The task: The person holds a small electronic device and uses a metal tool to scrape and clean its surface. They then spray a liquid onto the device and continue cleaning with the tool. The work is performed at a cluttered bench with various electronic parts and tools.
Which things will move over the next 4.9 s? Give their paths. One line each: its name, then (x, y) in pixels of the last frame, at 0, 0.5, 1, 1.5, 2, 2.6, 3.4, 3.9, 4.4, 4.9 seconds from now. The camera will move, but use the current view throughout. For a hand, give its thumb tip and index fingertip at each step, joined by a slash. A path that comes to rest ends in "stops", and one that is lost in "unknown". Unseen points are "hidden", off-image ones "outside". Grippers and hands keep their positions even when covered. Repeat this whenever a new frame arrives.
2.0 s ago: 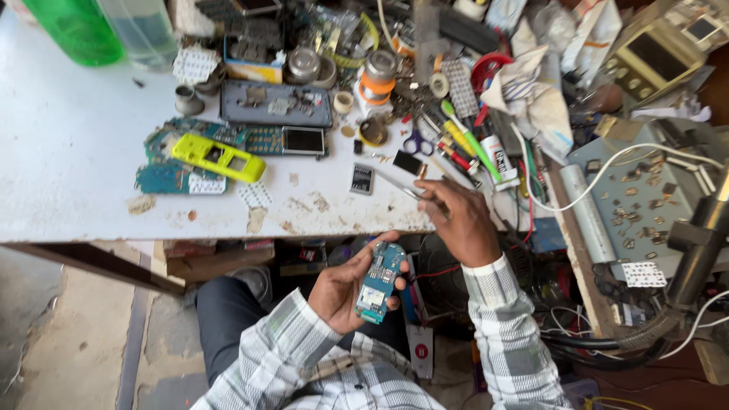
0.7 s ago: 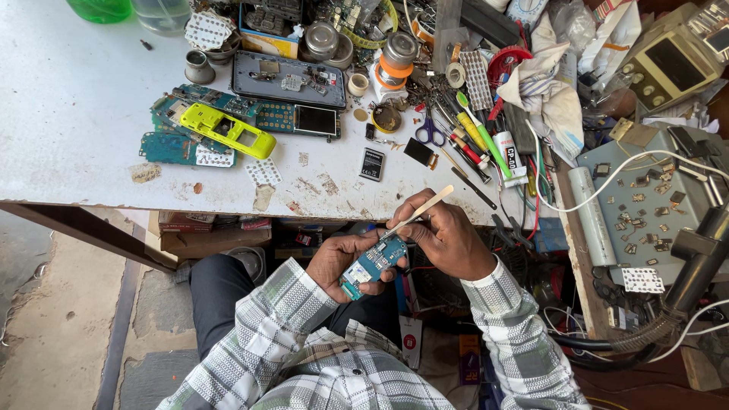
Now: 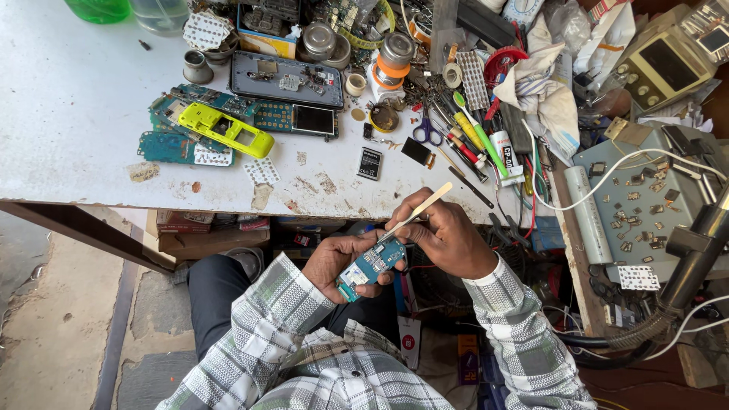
small teal phone circuit board: (371, 266) (370, 267) (381, 265) (389, 270) (375, 272) (375, 274) (378, 254) (379, 250) (410, 245) (393, 245)
thin metal tweezers: (416, 212) (421, 210) (443, 192) (438, 191) (439, 187) (426, 240) (449, 246) (445, 255) (441, 263) (427, 261)
left hand: (370, 233)/(396, 238) (371, 235)/(398, 241) (381, 249)/(391, 224) (383, 260)/(390, 227) (363, 244)/(389, 228) (366, 244)/(390, 229) (373, 252)/(380, 215) (377, 259)/(383, 221) (390, 279)/(383, 229) (403, 273)/(384, 220)
right hand: (398, 227)/(403, 218) (403, 224)/(405, 216) (453, 204)/(453, 187) (411, 253)/(414, 240) (449, 198)/(447, 177) (408, 243)/(413, 235) (435, 245)/(428, 237) (383, 276)/(391, 251) (412, 270)/(409, 241) (398, 273)/(393, 247)

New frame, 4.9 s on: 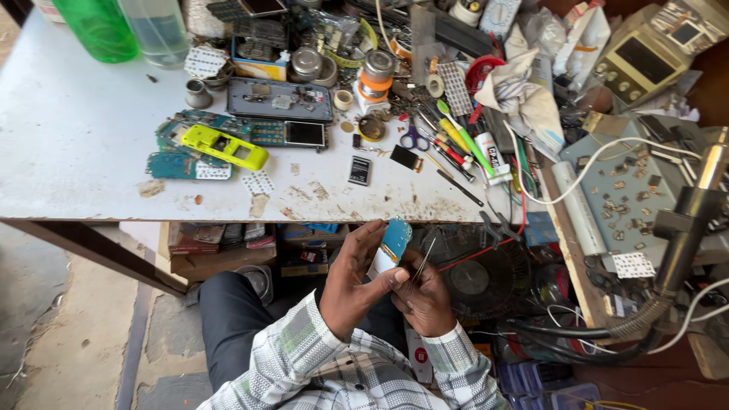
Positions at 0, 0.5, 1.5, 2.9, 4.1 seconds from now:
small teal phone circuit board: (391, 248) (354, 266) (264, 266) (200, 307) (136, 341)
thin metal tweezers: (424, 261) (419, 237) (406, 176) stops
clear spray bottle: (155, 27) (155, 27) (155, 27) (155, 27) (234, 271)
left hand: (400, 273)/(379, 224) (355, 256)/(362, 238) (279, 267)/(258, 237) (202, 303)/(176, 294) (117, 329)/(101, 308)
right hand: (398, 276)/(392, 251) (441, 206)/(433, 183) (379, 102)/(332, 100) (144, 55)/(145, 14) (242, 174)/(206, 153)

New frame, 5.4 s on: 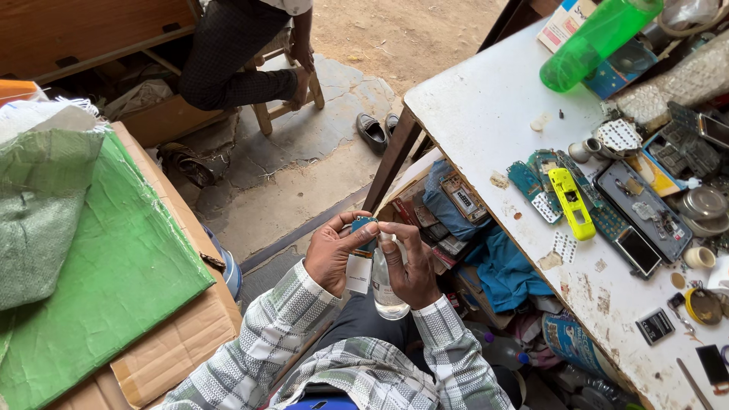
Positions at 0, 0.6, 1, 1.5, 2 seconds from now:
right hand: (386, 240)/(385, 225) (386, 239)/(387, 222) (389, 238)/(390, 224) (393, 239)/(396, 222) (401, 237)/(410, 213)

